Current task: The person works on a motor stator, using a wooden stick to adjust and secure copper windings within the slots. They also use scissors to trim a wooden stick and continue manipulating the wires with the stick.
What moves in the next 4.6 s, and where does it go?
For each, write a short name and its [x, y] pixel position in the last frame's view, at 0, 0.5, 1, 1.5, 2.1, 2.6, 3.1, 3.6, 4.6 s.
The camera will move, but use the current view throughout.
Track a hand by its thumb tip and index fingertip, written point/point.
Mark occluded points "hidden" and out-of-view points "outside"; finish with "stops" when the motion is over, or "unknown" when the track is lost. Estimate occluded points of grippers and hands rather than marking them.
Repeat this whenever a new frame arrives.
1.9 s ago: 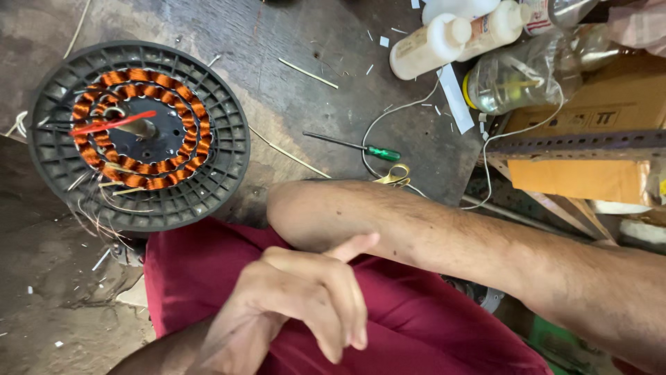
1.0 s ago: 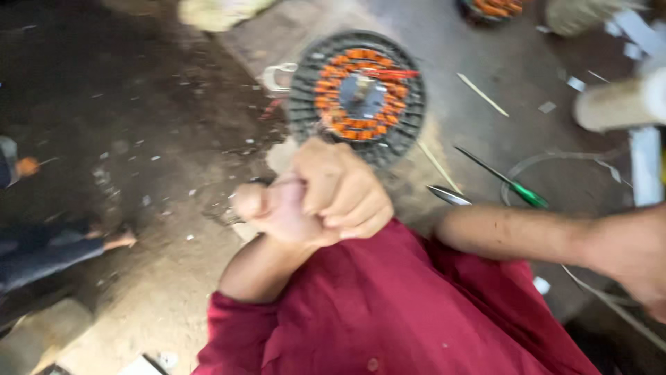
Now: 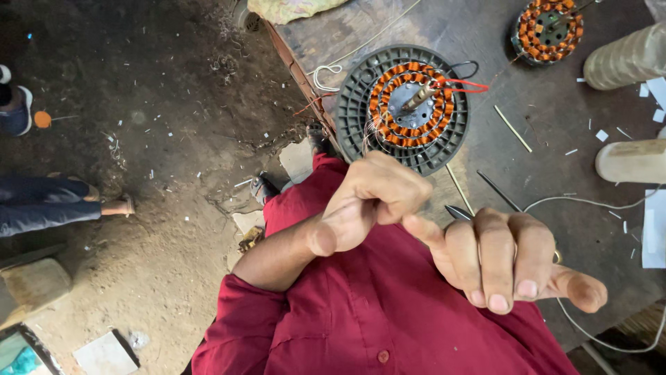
left hand: [319, 251]/[370, 207] [400, 327]/[467, 160] [421, 189]/[442, 161] [467, 238]/[450, 236] [458, 292]/[451, 305] [368, 226]/[359, 217] [403, 166]/[397, 99] [400, 130]/[399, 118] [404, 143]/[400, 124]
right hand: [606, 305]/[536, 297] [593, 305]/[519, 304] [609, 334]/[541, 339] [590, 297]/[576, 300] [566, 335]/[535, 334] [539, 183]/[490, 150] [498, 168]/[474, 166] [453, 134]/[457, 101] [445, 110]/[444, 103]

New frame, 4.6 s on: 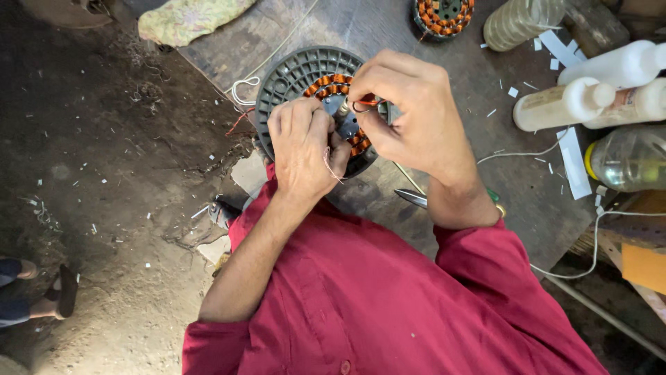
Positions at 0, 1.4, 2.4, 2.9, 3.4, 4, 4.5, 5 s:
left hand: [338, 142]/[328, 125] [344, 145]/[331, 128] [337, 138]/[331, 135] [335, 141]/[334, 140] [336, 148]/[334, 147] [345, 164]/[341, 160] [348, 176]/[339, 168] [344, 177]/[338, 172]
right hand: [362, 105]/[357, 100] [371, 137]/[373, 131] [352, 152]/[352, 134] [347, 153]/[347, 137] [344, 156]/[340, 139] [342, 167]/[341, 144] [339, 174]/[336, 154] [337, 175]/[334, 155]

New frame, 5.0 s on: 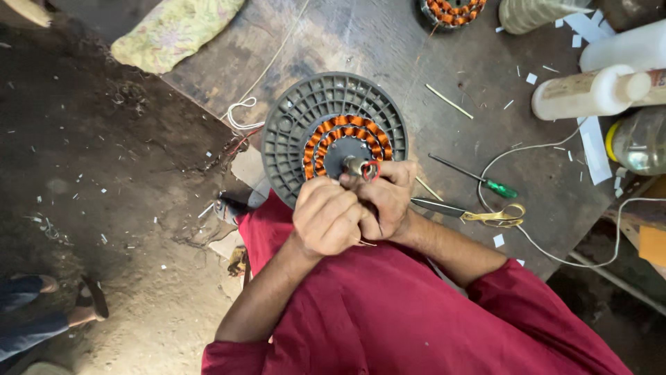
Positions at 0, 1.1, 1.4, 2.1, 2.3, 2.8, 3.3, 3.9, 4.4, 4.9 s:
left hand: [361, 207]/[355, 206] [359, 188]/[300, 141] [355, 193]/[308, 153] [360, 185]/[356, 175] [365, 179]/[358, 174] [350, 178]/[346, 174] [348, 189]/[342, 183] [350, 186]/[345, 182] [341, 185]/[335, 184] [346, 212]/[337, 203]
right hand: [353, 202]/[347, 181] [355, 172]/[354, 166] [352, 179]/[350, 171] [362, 178]/[360, 170] [378, 169]/[379, 162] [351, 178]/[356, 170] [360, 163]/[364, 160] [356, 182]/[359, 171] [357, 178]/[357, 172] [362, 163]/[363, 160]

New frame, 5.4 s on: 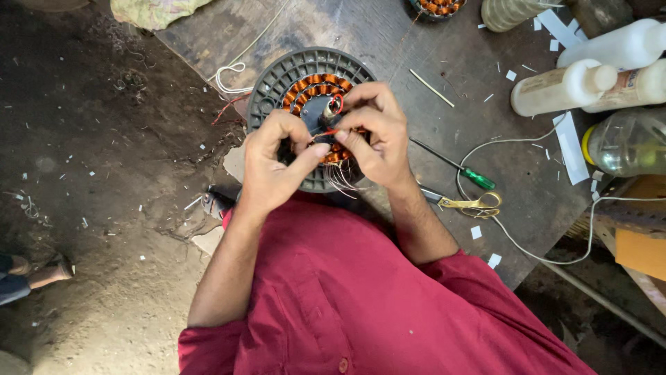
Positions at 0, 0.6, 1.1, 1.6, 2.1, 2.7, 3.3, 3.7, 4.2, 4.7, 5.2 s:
copper-wound motor stator with red leads: [323, 115] [322, 111] [320, 118] [320, 119] [321, 119] [317, 123] [305, 112] [286, 68] stops
short pale stick: [432, 89] [432, 89] [432, 89] [432, 89] [432, 89] [432, 89] [432, 89] [423, 81] [378, 155] [436, 167] [442, 155]
long pale stick: [406, 163] [406, 163] [406, 163] [406, 163] [406, 163] [406, 163] [406, 163] [406, 163] [387, 148] [443, 159] [469, 158]
thin pale strand: hidden hidden hidden hidden hidden hidden hidden hidden hidden [395, 152] [483, 71]
left hand: [322, 147]/[302, 146] [326, 144]/[310, 136] [295, 126]/[282, 122] [207, 114]/[196, 113] [254, 158]/[241, 138] [264, 134]/[258, 128] [178, 126]/[184, 129] [217, 169]/[212, 161] [330, 182]/[332, 169] [312, 160]/[314, 156] [376, 144]/[379, 114]
right hand: [342, 132]/[342, 127] [340, 137]/[341, 134] [345, 137]/[347, 134] [342, 134]/[346, 133] [353, 150]/[348, 132] [355, 156]/[353, 154] [343, 141]/[350, 119] [421, 74]/[426, 64] [388, 162]/[389, 156] [458, 188]/[453, 169] [463, 191]/[459, 175]

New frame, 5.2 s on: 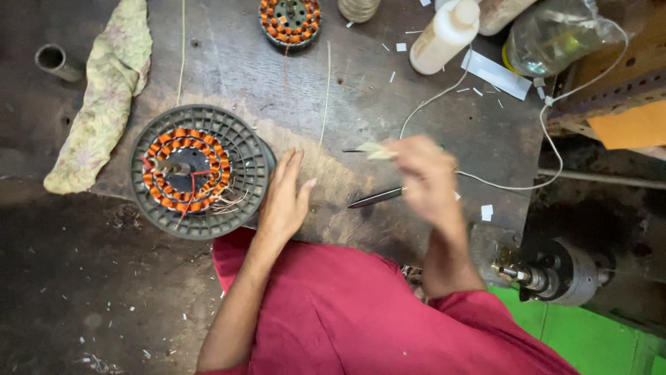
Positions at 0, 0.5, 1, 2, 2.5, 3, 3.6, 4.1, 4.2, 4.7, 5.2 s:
brass-handled scissors: [393, 194] [393, 194] [399, 204] [378, 229] [350, 219] [348, 218] [349, 222] [347, 221] [348, 222] [369, 196] [383, 184]
short pale stick: [375, 152] [313, 211] [308, 200] [301, 176] [316, 179] [312, 165] [326, 170] [327, 165] [328, 163] [300, 136] [300, 136]
long pale stick: [377, 154] [350, 174] [322, 180] [312, 157] [332, 162] [325, 157] [345, 166] [350, 169] [349, 169] [316, 157] [316, 157]
left hand: [313, 175]/[302, 148] [313, 216]/[317, 218] [301, 217]/[304, 225] [311, 193]/[317, 198] [324, 199]/[332, 206] [326, 197]/[334, 205] [325, 208]/[333, 215] [327, 204]/[335, 211] [326, 203]/[334, 210] [311, 179]/[309, 182] [296, 169]/[297, 162]
right hand: [410, 173]/[396, 163] [317, 212]/[309, 200] [408, 208]/[405, 195] [399, 248]/[402, 252] [361, 249]/[380, 238] [363, 250]/[381, 240] [368, 252]/[381, 243] [362, 254]/[374, 247] [361, 254]/[374, 248] [381, 230]/[382, 227] [395, 216]/[394, 214]

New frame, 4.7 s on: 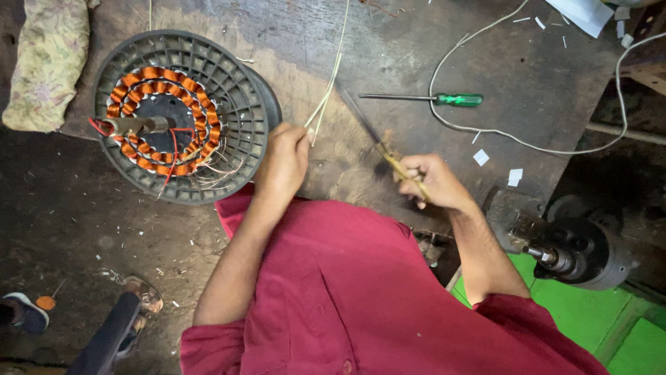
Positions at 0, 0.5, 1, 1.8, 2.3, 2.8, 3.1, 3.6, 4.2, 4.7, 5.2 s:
brass-handled scissors: [384, 150] [403, 139] [394, 146] [405, 171] [376, 164] [376, 169] [378, 168] [378, 164] [373, 165] [377, 142] [399, 79]
short pale stick: [313, 115] [313, 115] [313, 115] [326, 116] [339, 127] [346, 134] [350, 137] [351, 135] [348, 137] [331, 88] [331, 88]
long pale stick: [326, 100] [326, 100] [326, 100] [335, 98] [349, 106] [363, 117] [370, 118] [373, 111] [346, 93] stops
left hand: [319, 128]/[316, 131] [302, 114]/[304, 107] [294, 110]/[289, 91] [322, 126]/[322, 122] [341, 141]/[345, 144] [344, 151]/[350, 150] [348, 152]/[356, 151] [360, 142]/[366, 147] [356, 148]/[363, 152] [343, 150]/[355, 142] [336, 126]/[344, 115]
right hand: [393, 187]/[393, 183] [411, 175]/[409, 171] [402, 178]/[405, 176] [425, 200]/[422, 195] [396, 200]/[412, 188] [399, 203]/[409, 192] [403, 200]/[397, 193] [386, 199]/[393, 196] [380, 195]/[389, 191] [377, 173]/[393, 158] [408, 131]/[419, 106]

